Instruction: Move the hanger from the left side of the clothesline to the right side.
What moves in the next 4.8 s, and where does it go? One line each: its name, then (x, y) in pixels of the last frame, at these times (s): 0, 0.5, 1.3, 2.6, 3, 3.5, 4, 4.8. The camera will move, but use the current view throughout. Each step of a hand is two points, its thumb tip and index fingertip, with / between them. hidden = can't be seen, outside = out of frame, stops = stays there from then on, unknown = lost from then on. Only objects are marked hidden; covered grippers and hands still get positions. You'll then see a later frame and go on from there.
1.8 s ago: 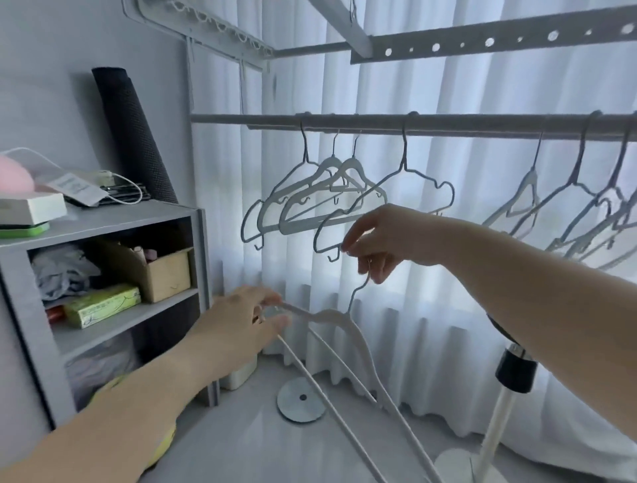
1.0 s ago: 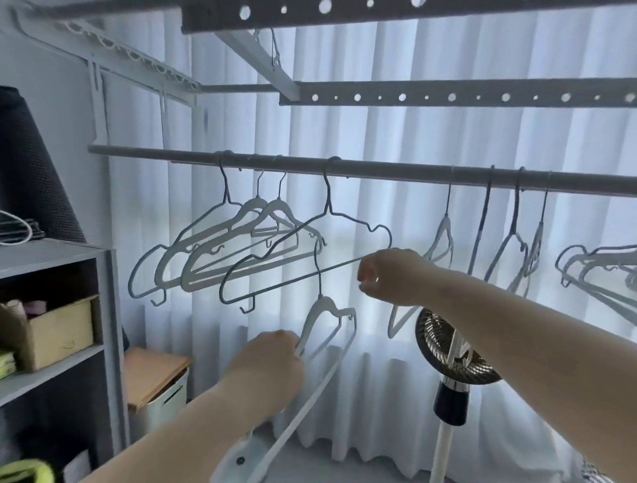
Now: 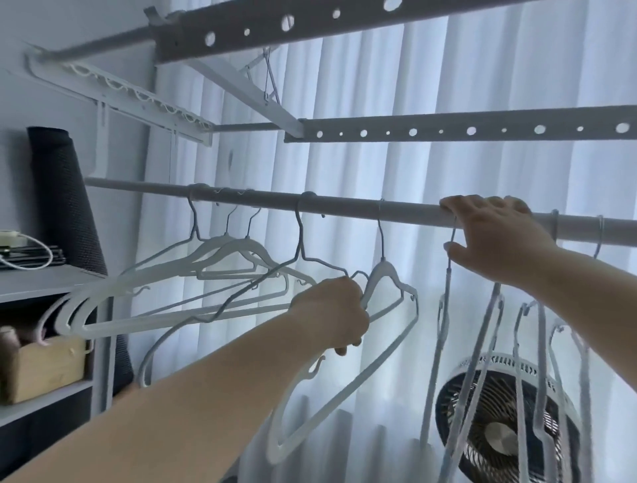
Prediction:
white plastic hanger: (227, 279) (227, 279) (227, 289) (172, 371) (124, 431) (143, 447) (153, 431) (221, 299)
dark wire hanger: (269, 299) (277, 294) (259, 331) stops
white plastic hanger: (358, 344) (301, 338) stops
left hand: (351, 309)/(360, 319) (309, 257)/(309, 252) (173, 274)/(178, 280) (65, 361)/(42, 388) outside (66, 372)/(33, 407) (159, 401)/(154, 408) (203, 264)/(210, 277)
right hand: (441, 237)/(438, 201) (373, 209)/(375, 164) (314, 215)/(319, 196) (196, 247)/(204, 221) (168, 303)/(165, 313) (142, 290)/(124, 288) (138, 289)/(113, 278) (313, 224)/(316, 185)

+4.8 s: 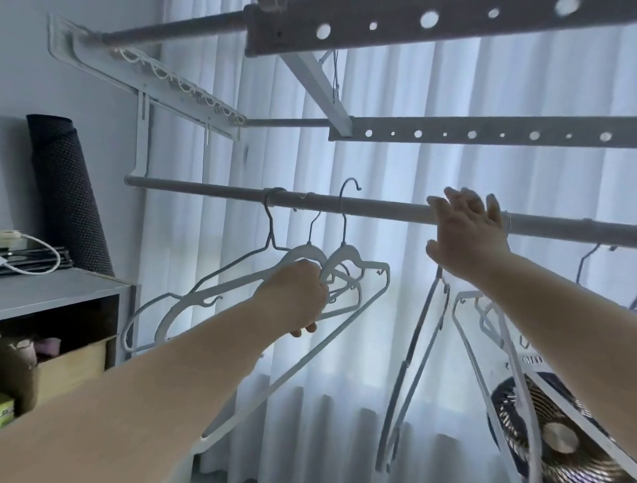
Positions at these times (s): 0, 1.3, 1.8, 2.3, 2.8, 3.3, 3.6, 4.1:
white plastic hanger: (269, 284) (280, 287) (310, 288) (302, 355) outside outside outside outside
white plastic hanger: (323, 314) (328, 302) (371, 311) stops
left hand: (320, 279)/(324, 293) (259, 276)/(255, 273) (285, 268)/(290, 282) (270, 331)/(273, 348) (158, 469)/outside (54, 454)/(78, 402) (137, 450)/(158, 417) outside/(148, 482)
right hand: (432, 236)/(428, 193) (374, 223)/(372, 198) (404, 227)/(394, 189) (390, 273)/(375, 241) (291, 337)/(281, 341) (209, 319)/(201, 326) (193, 297)/(170, 304) (144, 333)/(110, 333)

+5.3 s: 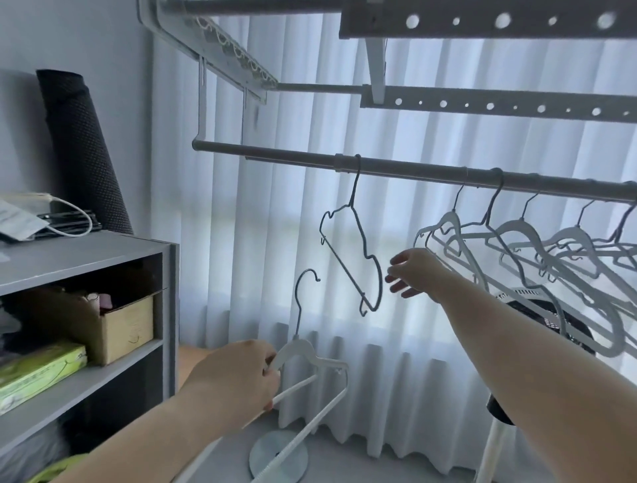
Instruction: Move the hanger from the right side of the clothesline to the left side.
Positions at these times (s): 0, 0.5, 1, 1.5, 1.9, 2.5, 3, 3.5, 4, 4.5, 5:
dark wire hanger: (350, 249) (350, 249) (350, 249) (350, 249) (350, 249) (350, 249) (350, 249) (337, 235) (329, 233) (328, 239) (313, 232)
white plastic hanger: (289, 398) (341, 357) (369, 264) (389, 247) (386, 254) (388, 260) (388, 260) (391, 253) (380, 246) stops
left hand: (277, 363)/(281, 374) (337, 309)/(340, 317) (382, 209)/(381, 217) (393, 203)/(399, 217) (401, 206)/(388, 221) (319, 262)/(306, 237) (352, 288)/(335, 258) (302, 256)/(309, 248) (309, 259)/(315, 273) (299, 264)/(306, 271) (281, 255)/(286, 265)
right hand: (392, 272)/(388, 265) (399, 239)/(387, 229) (453, 234)/(440, 211) (460, 249)/(448, 224) (456, 259)/(443, 240) (380, 254)/(390, 231) (373, 271)/(391, 250) (398, 268)/(399, 270) (386, 258)/(384, 260) stops

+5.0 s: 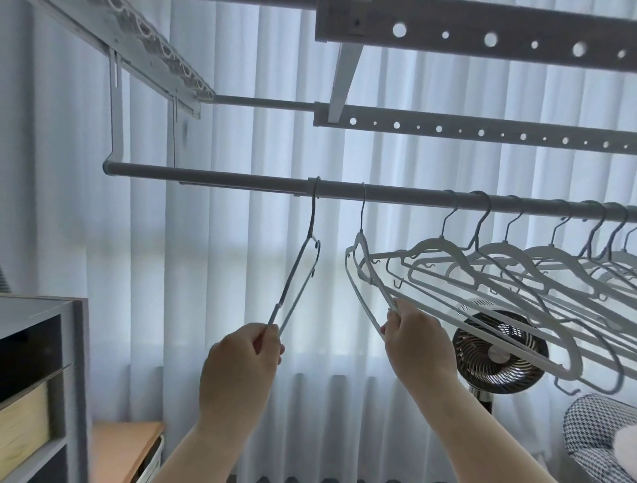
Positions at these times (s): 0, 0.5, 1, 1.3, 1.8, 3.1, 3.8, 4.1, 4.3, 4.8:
dark wire hanger: (302, 279) (318, 287) (325, 288) stops
white plastic hanger: (458, 289) (458, 289) (458, 289) (458, 289) (476, 301) (411, 288) (378, 281) (381, 285) stops
dark wire hanger: (503, 291) (503, 291) (503, 291) (503, 291) (514, 309) (439, 296) (412, 284) (421, 283) stops
left hand: (272, 321)/(286, 338) (290, 319)/(292, 310) (330, 298)/(310, 276) (478, 294)/(503, 311) (562, 324)/(540, 324) (465, 320)/(446, 323) (416, 312)/(409, 320) (411, 319)/(414, 333) (412, 319)/(406, 315) (399, 334)/(400, 323)
right hand: (400, 304)/(392, 305) (398, 300)/(391, 303) (441, 287)/(450, 265) (547, 288)/(541, 271) (539, 329)/(524, 316) (484, 316)/(464, 299) (454, 312)/(437, 293) stops

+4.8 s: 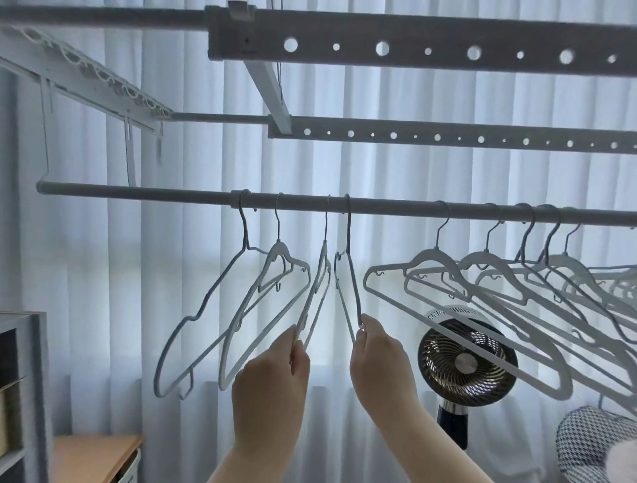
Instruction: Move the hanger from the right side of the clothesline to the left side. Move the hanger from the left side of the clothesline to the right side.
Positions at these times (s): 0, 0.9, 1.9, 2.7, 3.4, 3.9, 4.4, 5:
dark wire hanger: (348, 294) (362, 295) (345, 299) stops
white plastic hanger: (458, 304) (458, 304) (462, 312) (395, 315) (390, 309) (389, 310) (412, 297) (412, 297)
white plastic hanger: (508, 299) (508, 299) (509, 314) (464, 312) (440, 306) (437, 309) (414, 297) (414, 297)
dark wire hanger: (545, 294) (545, 294) (545, 294) (545, 294) (545, 294) (545, 294) (545, 294) (559, 316)
dark wire hanger: (572, 296) (572, 296) (572, 296) (572, 296) (572, 296) (572, 296) (572, 296) (595, 321)
left hand: (298, 346)/(304, 335) (314, 322)/(308, 297) (506, 289)/(459, 256) (403, 296)/(403, 283) (392, 293)/(396, 281) (407, 270)/(389, 252) (592, 255)/(611, 253) (585, 300)/(549, 275)
right hand: (365, 325)/(361, 305) (371, 326)/(382, 300) (521, 287)/(519, 279) (496, 292)/(481, 296) (467, 290)/(449, 283) (454, 270)/(456, 260) (619, 277)/(602, 268) (611, 300)/(587, 294)

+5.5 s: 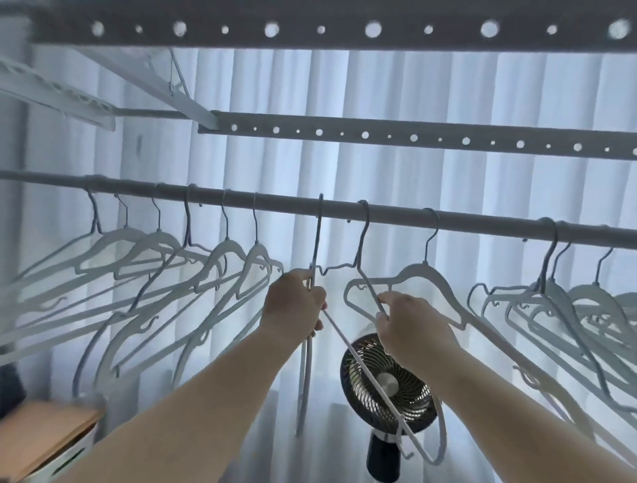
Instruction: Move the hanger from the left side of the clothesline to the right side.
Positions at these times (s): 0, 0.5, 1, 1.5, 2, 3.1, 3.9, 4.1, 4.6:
dark wire hanger: (309, 329) (265, 321) (270, 322) (281, 328) (257, 314) stops
dark wire hanger: (376, 334) (324, 325) (327, 323) (317, 328) (308, 322) stops
white plastic hanger: (448, 324) (448, 324) (448, 324) (448, 324) (448, 324) (403, 324) (350, 310) (354, 306) (357, 309)
dark wire hanger: (557, 334) (557, 334) (557, 334) (557, 334) (557, 334) (567, 374) (406, 347) (400, 342) (404, 347)
left hand: (312, 287)/(317, 269) (264, 282)/(275, 264) (272, 282)/(277, 264) (293, 287)/(279, 266) (433, 285)/(427, 263) (402, 352)/(398, 318) (338, 338)/(346, 307) (341, 334)/(349, 307) (366, 330)/(346, 294)
right hand: (383, 303)/(375, 294) (338, 298)/(333, 294) (341, 298)/(341, 294) (325, 301)/(337, 292) (499, 292)/(495, 261) (588, 360)/(573, 332) (420, 337)/(409, 315) (410, 337)/(400, 313) (400, 322)/(409, 296)

